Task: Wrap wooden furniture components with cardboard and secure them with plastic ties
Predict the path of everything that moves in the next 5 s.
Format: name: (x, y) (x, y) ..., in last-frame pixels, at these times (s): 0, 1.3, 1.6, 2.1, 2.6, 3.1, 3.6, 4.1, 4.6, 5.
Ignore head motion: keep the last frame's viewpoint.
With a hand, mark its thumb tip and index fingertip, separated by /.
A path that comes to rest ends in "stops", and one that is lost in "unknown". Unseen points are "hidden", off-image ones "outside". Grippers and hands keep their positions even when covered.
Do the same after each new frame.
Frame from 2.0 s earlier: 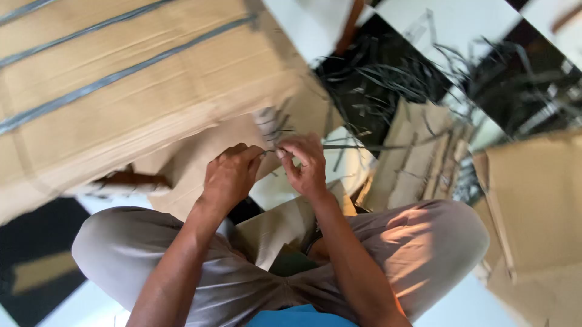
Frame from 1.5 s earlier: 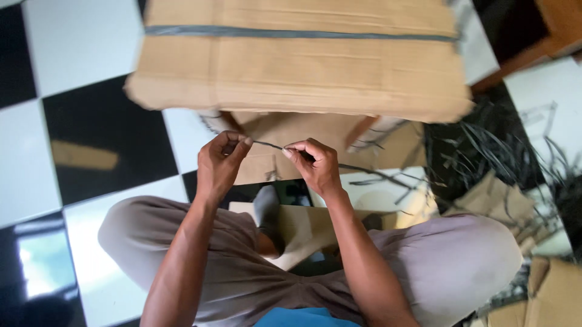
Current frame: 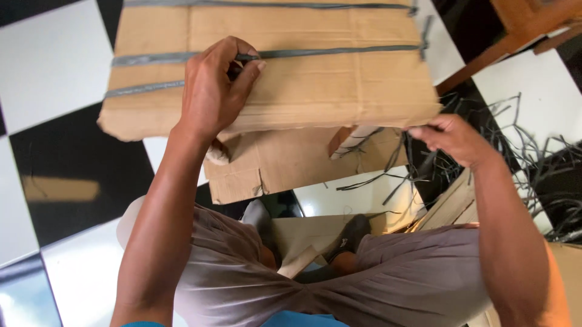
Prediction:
grey plastic tie: (168, 85) (222, 79) (227, 79) (213, 92) (216, 90) (227, 85) (228, 84) (225, 86) (221, 84) (220, 83)
left hand: (259, 66)/(251, 62) (420, 84)/(434, 71) (419, 86)/(442, 52) (409, 84)/(404, 83) (415, 80)/(405, 87) (416, 87)/(410, 88) (415, 97)/(409, 95) (405, 85)/(424, 58) (400, 88)/(423, 76) (417, 94)/(426, 89)
right hand: (416, 134)/(407, 127) (446, 88)/(443, 82) (438, 86)/(433, 88) (434, 82)/(429, 85) (458, 105)/(446, 78) (423, 88)/(430, 81) (439, 75)/(441, 63) (427, 74)/(425, 84) (426, 84)/(415, 91) (427, 83)/(423, 84)

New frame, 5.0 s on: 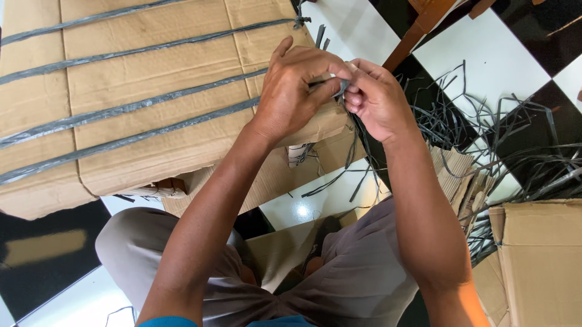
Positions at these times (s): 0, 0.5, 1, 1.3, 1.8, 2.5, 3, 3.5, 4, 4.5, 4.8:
grey plastic tie: (155, 131) (160, 128) (162, 126) (153, 128) (153, 135) (161, 131) (156, 132) (158, 128) (164, 134) (168, 138) (168, 138)
left hand: (340, 87)/(344, 81) (324, 57)/(324, 71) (323, 55)/(323, 67) (327, 53)/(323, 66) (332, 69)/(325, 76) (341, 66)/(330, 84) (330, 58)/(319, 63) (325, 83)/(343, 62) (332, 96)/(340, 78) (333, 94)/(341, 73) (335, 92)/(340, 79)
right hand: (349, 74)/(346, 76) (341, 82)/(340, 83) (337, 83)/(335, 84) (338, 81)/(331, 89) (333, 84)/(335, 94) (350, 94)/(339, 90) (331, 100)/(324, 90) (342, 90)/(338, 98) (343, 93)/(351, 94) (347, 100)/(345, 95) (349, 102)/(344, 98)

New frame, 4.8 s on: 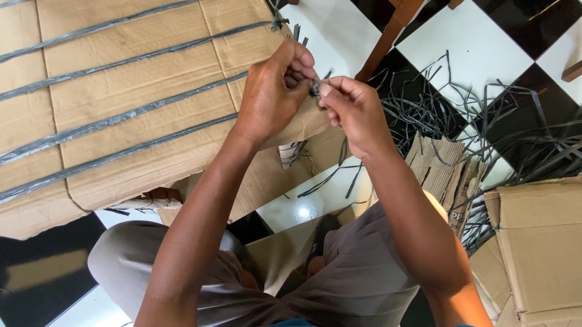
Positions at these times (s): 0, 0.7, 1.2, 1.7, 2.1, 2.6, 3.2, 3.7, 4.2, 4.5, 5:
grey plastic tie: (141, 145) (142, 146) (141, 146) (141, 144) (143, 141) (143, 144) (152, 151) (148, 134) (169, 123) (180, 125) (166, 125)
left hand: (306, 83)/(308, 70) (310, 91)/(312, 79) (306, 83)/(306, 80) (297, 75)/(301, 71) (295, 73)/(296, 67) (306, 79)/(310, 79) (309, 77)/(309, 79) (321, 78)/(327, 68) (286, 176)/(278, 178) (292, 193)/(300, 180) (322, 189)/(330, 171)
right hand: (322, 93)/(317, 89) (331, 79)/(325, 82) (327, 79)/(323, 84) (325, 92)/(322, 93) (332, 111)/(334, 109) (323, 108)/(333, 113) (330, 111)/(336, 115) (327, 109)/(338, 111) (348, 99)/(352, 107) (356, 80)/(362, 91) (355, 89)/(360, 97)

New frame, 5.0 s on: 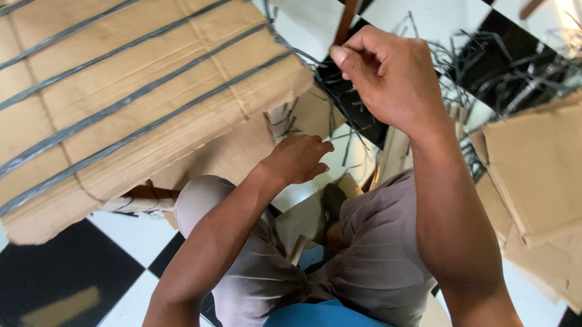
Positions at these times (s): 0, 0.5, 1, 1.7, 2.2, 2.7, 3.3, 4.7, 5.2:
grey plastic tie: (164, 120) (158, 189) stops
large folded cardboard sheet: (537, 168) (537, 168) (537, 168) (537, 168) (516, 182) (517, 180) (496, 198) (473, 158) (502, 170)
left hand: (321, 169)/(327, 151) (364, 187)/(373, 176) (399, 189)/(404, 179) (407, 191)/(408, 184) (403, 188)/(405, 184) (400, 185)/(401, 181) (399, 185)/(400, 181) (414, 186)/(416, 168) (438, 169)/(431, 165)
right hand: (337, 54)/(343, 62) (408, 127)/(411, 120) (516, 184)/(507, 173) (459, 233)/(452, 232) (497, 250)/(495, 242) (505, 248)/(504, 254) (461, 255)/(457, 271) (442, 233)/(412, 223) (500, 257)/(528, 244)

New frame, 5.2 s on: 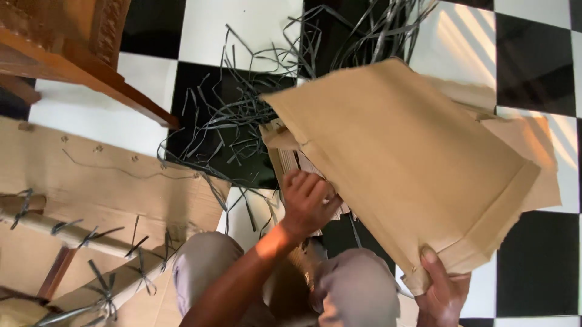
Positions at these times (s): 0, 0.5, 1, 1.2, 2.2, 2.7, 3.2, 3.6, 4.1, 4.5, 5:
large folded cardboard sheet: (400, 163) outside hidden hidden hidden hidden hidden hidden hidden hidden hidden
left hand: (339, 190)/(329, 195) (319, 280)/(303, 243) unknown
right hand: (430, 259)/(451, 226) outside/(496, 294) unknown

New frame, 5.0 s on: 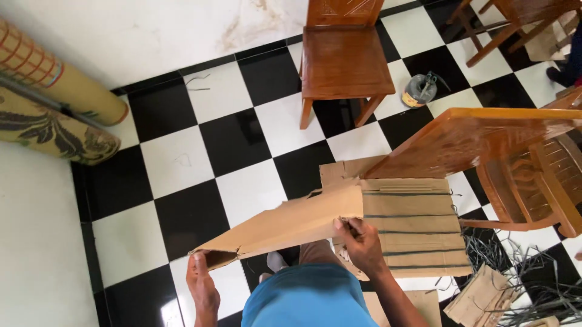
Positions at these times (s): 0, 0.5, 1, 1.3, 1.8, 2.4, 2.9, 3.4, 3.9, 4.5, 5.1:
large folded cardboard sheet: (282, 227) (269, 187) (277, 139) (269, 114) (273, 108) (286, 86) (328, 100) (367, 127) (378, 126) (372, 127) (405, 130)
left hand: (198, 255)/(212, 252) (190, 214)/(208, 209) (216, 156)/(231, 151) (211, 122)/(228, 122) (229, 105)/(230, 120) (239, 99)/(238, 107) (279, 111)/(274, 122) (348, 128)/(338, 142) (332, 138)/(333, 141) (290, 128)/(279, 110) (318, 154)/(340, 132)
right hand: (337, 224)/(335, 232) (328, 190)/(328, 180) (327, 154)/(323, 148) (323, 131)/(321, 126) (315, 118)/(321, 121) (326, 106)/(324, 114) (393, 106)/(392, 114) (438, 119)/(469, 125) (339, 136)/(379, 128) (304, 127)/(324, 116) (329, 134)/(357, 123)

